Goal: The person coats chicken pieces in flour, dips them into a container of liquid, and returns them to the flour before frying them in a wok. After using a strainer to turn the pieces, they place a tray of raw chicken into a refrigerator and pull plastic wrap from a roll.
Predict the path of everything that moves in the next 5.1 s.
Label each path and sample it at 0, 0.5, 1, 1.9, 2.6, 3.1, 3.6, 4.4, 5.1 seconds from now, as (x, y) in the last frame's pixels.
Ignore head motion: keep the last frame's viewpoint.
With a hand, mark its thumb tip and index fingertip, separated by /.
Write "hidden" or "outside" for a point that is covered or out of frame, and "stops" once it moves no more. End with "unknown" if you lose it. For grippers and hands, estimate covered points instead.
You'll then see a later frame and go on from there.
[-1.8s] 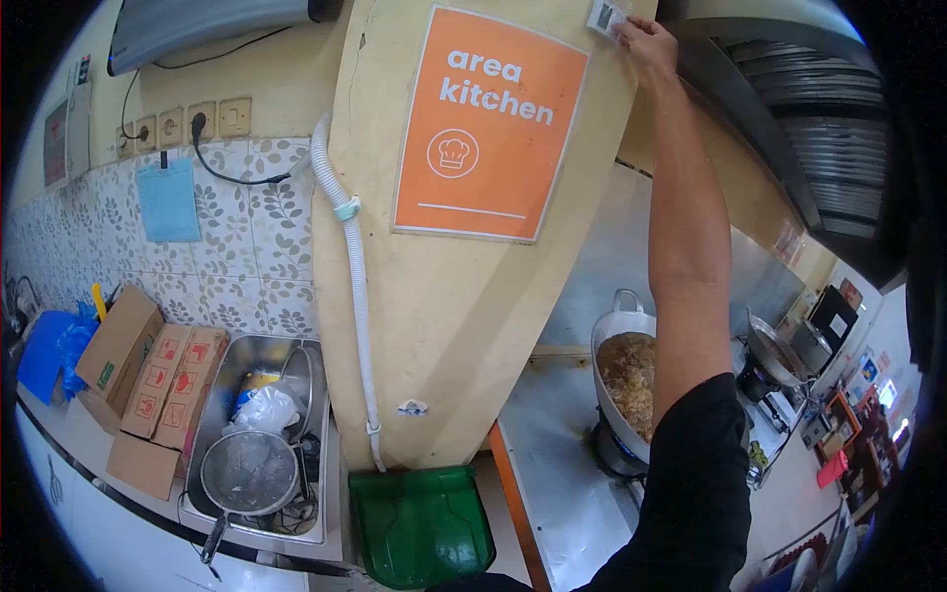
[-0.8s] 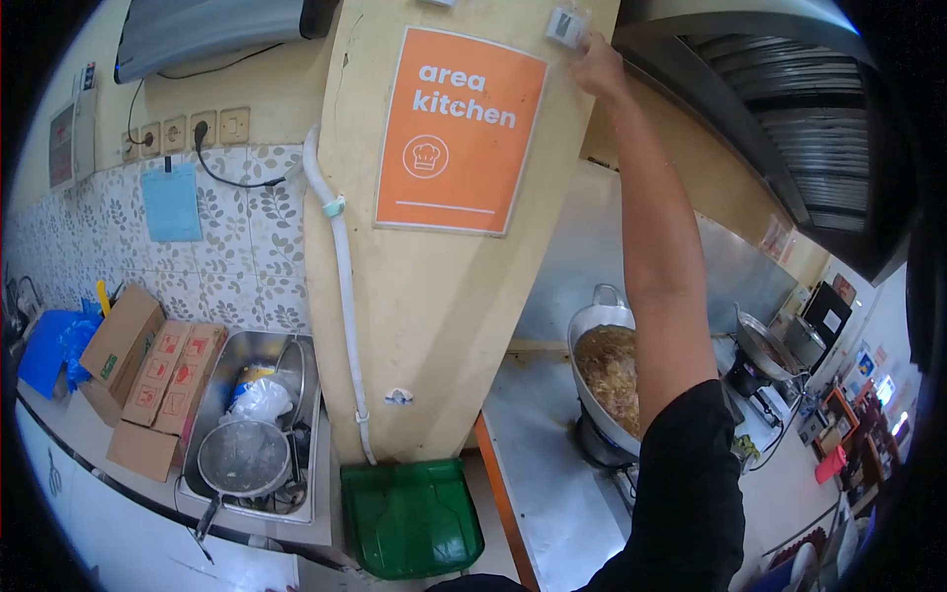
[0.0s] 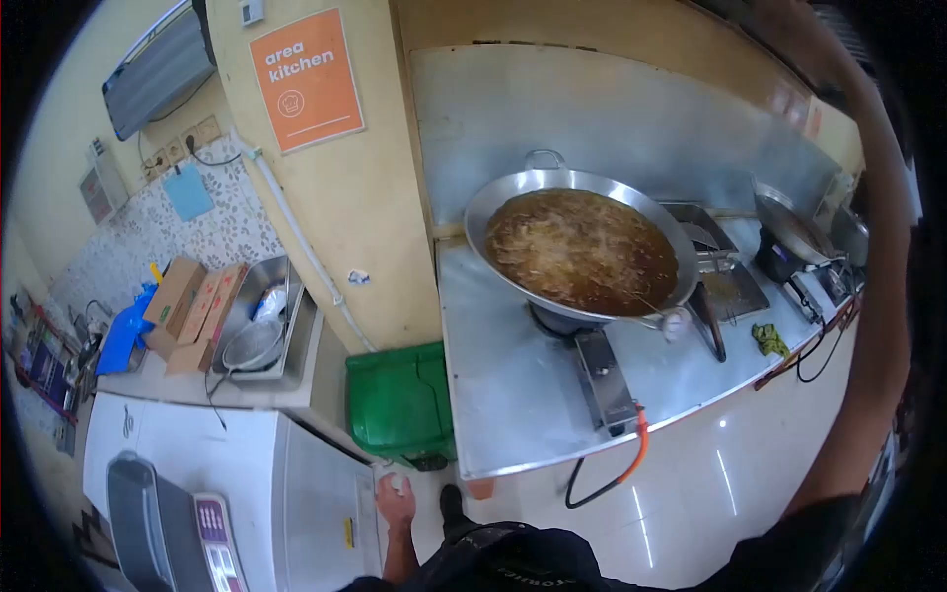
long-handled wire mesh strainer: (701, 241) (701, 241) (701, 241) (728, 148) (655, 224) (627, 251) (608, 222) (639, 183) (622, 176)
battered chicken pieces: (570, 249) (570, 249) (570, 249) (570, 249) (570, 249) (557, 258) (572, 246) (611, 240) (645, 251)
left hand: (404, 487)/(389, 482) (455, 561)/(449, 560) (532, 535)/(532, 538) (631, 537)/(626, 545) (607, 528)/(600, 536) (608, 525)/(601, 531) (604, 524)/(596, 529) (607, 539)/(604, 544) (608, 534)/(604, 538)
right hand: (768, 40)/(767, 29) (805, 226)/(803, 218) (741, 323)/(732, 305) (801, 135)/(795, 134) (752, 78)/(747, 90) (762, 196)/(748, 207) (780, 186)/(763, 196) (795, 201)/(774, 199) (807, 197)/(787, 197)

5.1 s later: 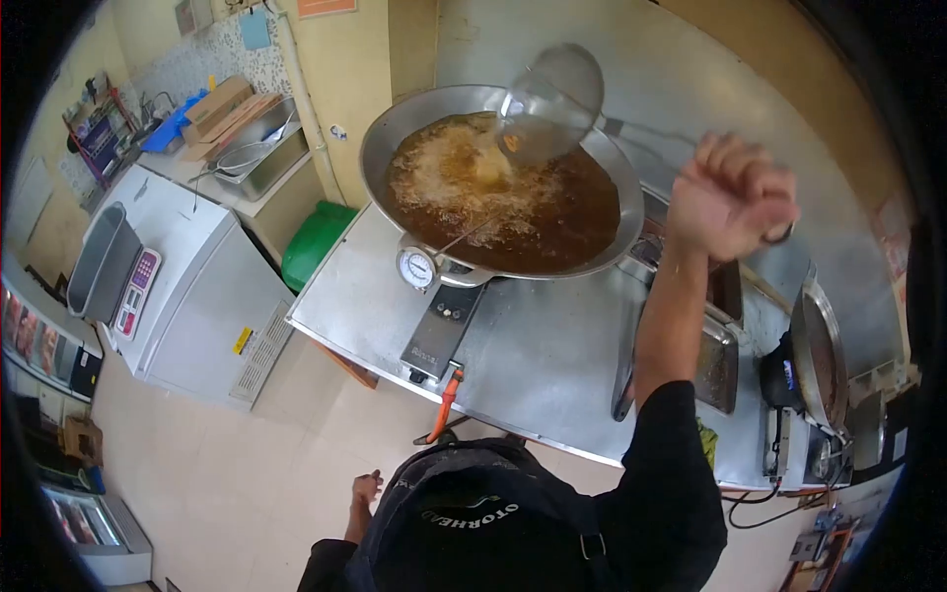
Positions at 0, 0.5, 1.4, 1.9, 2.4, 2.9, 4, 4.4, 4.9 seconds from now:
long-handled wire mesh strainer: (570, 112) (641, 167) (575, 162) (646, 172) (625, 138) (625, 111) (580, 158) (624, 170) (630, 156)
battered chicken pieces: (471, 175) (494, 164) (498, 153) (549, 157) (490, 166) (493, 174) (493, 156) (523, 162) (515, 160)
right hand: (784, 204)/(740, 189) outside/(741, 1) (756, 195)/(733, 203) (809, 219)/(785, 235) (775, 179)/(746, 192) (751, 64)/(746, 97) (757, 187)/(739, 196) (818, 219)/(798, 232) (789, 164)/(768, 188)

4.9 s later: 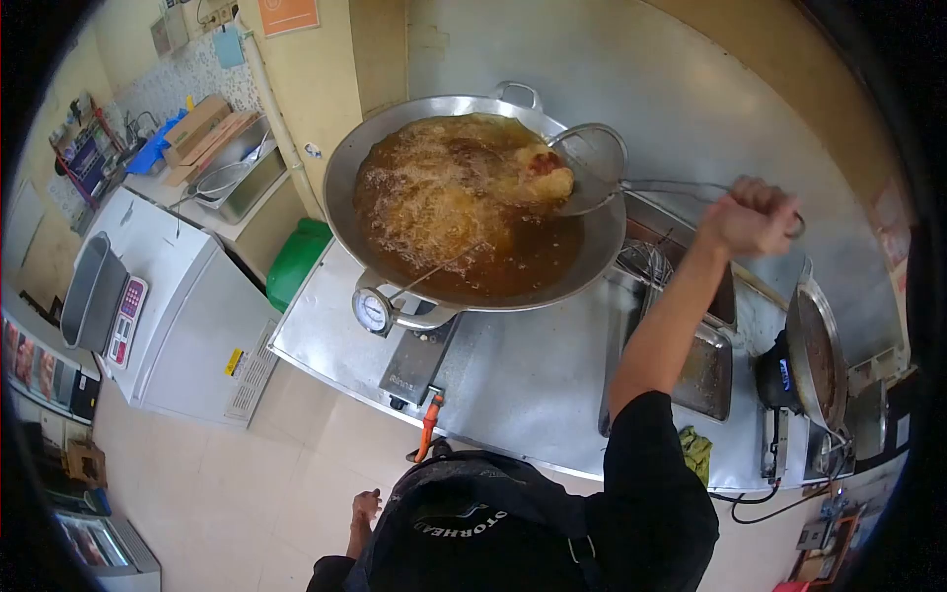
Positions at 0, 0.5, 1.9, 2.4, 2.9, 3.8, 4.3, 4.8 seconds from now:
long-handled wire mesh strainer: (601, 178) (555, 168) (498, 187) (624, 176) (552, 241) (608, 173) (627, 188) (614, 192)
battered chicken pieces: (466, 195) (455, 201) (430, 243) (430, 243) (472, 192) (501, 179) (503, 184) (492, 202)
left hand: (379, 492)/(380, 495) (376, 492)/(379, 498) (381, 501)/(383, 503) (393, 513)/(388, 511) (393, 504)/(389, 501) (389, 509)/(389, 501) (387, 498)/(385, 496) (396, 507)/(391, 500)
right hand: (786, 180)/(761, 208) (704, 173)/(690, 206) (794, 268)/(738, 258) (795, 13)/(780, 29) (783, 227)/(756, 240) (786, 240)/(748, 238) (774, 311)/(738, 286) (810, 350)/(761, 299)

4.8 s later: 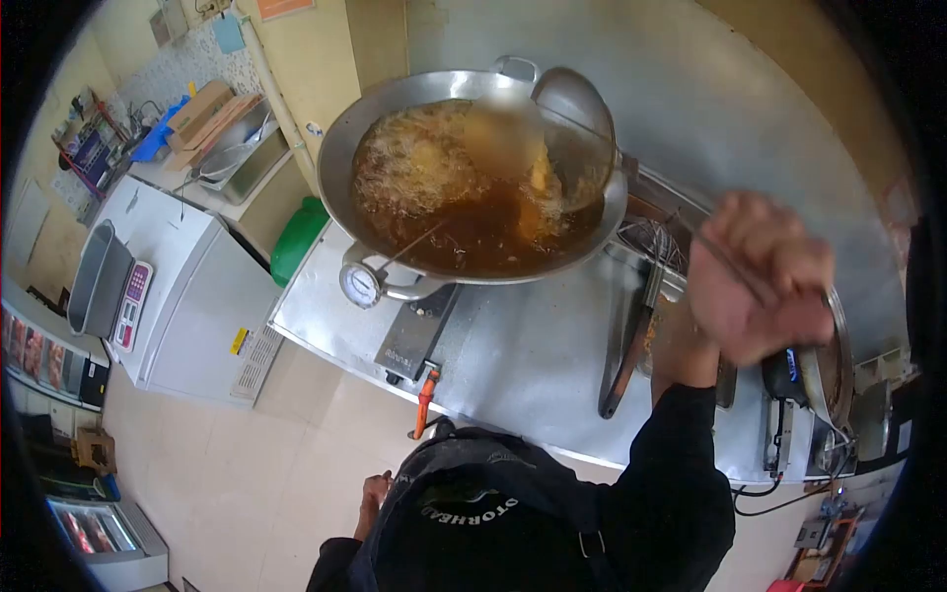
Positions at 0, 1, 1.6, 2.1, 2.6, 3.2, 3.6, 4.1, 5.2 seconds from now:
long-handled wire mesh strainer: (587, 148) (560, 155) (528, 139) (586, 136) (572, 126) (586, 115) (604, 107) (613, 179) (598, 174)
battered chicken pieces: (466, 166) (471, 156) (450, 156) (487, 165) (458, 171) (452, 177) (444, 168) (444, 168) (493, 164)
left hand: (394, 484)/(390, 478) (404, 481)/(400, 478) (391, 463)/(389, 468) (396, 474)/(395, 476) (392, 474)/(389, 476) (388, 471)/(387, 474) (389, 475)/(388, 478) (385, 473)/(386, 476) (386, 454)/(385, 459)
right hand: (816, 333)/(760, 271) (751, 124)/(738, 147) (738, 159)/(719, 166) (781, 110)/(763, 140) (762, 116)/(744, 148) (698, 132)/(683, 147) (797, 189)/(769, 199) (778, 25)/(773, 37) (829, 216)/(802, 230)

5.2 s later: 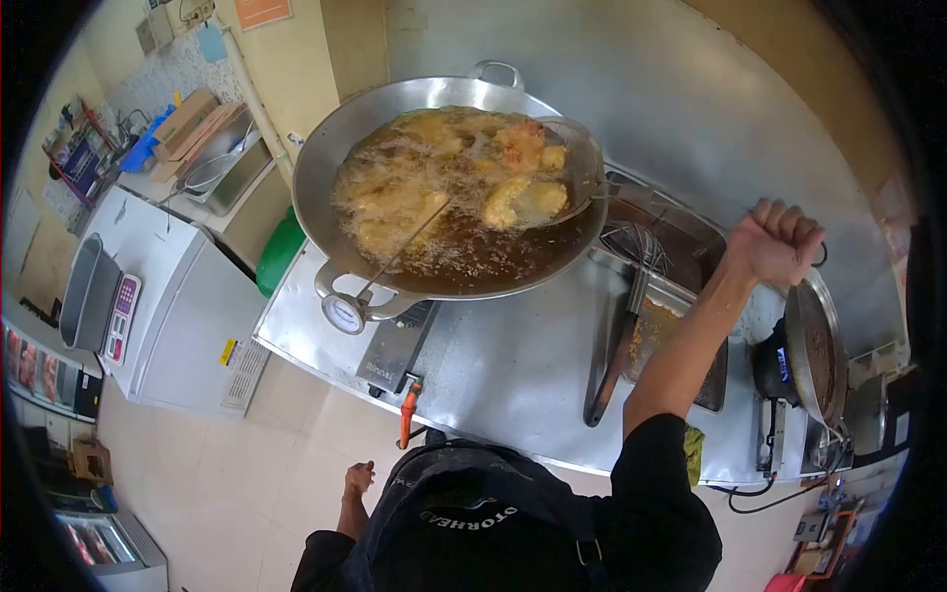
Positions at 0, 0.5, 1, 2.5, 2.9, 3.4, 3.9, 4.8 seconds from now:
long-handled wire mesh strainer: (577, 181) (569, 146) (554, 139) (638, 376) stops
battered chicken pieces: (459, 181) (426, 185) (425, 189) hidden hidden hidden hidden (459, 171)
left hand: (373, 464)/(373, 469) (372, 482)/(372, 485) (364, 478)/(363, 481) (354, 383)/(370, 393) (365, 377)/(371, 390) (360, 381)/(369, 392) (362, 378)/(368, 390) (465, 487)/(458, 483)
right hand: (819, 223)/(790, 238) (748, 190)/(714, 208) (563, 338)/(594, 316) (619, 450)/(625, 432) (561, 534)/(565, 534) (531, 569)/(532, 576) (496, 570)/(494, 574) outside

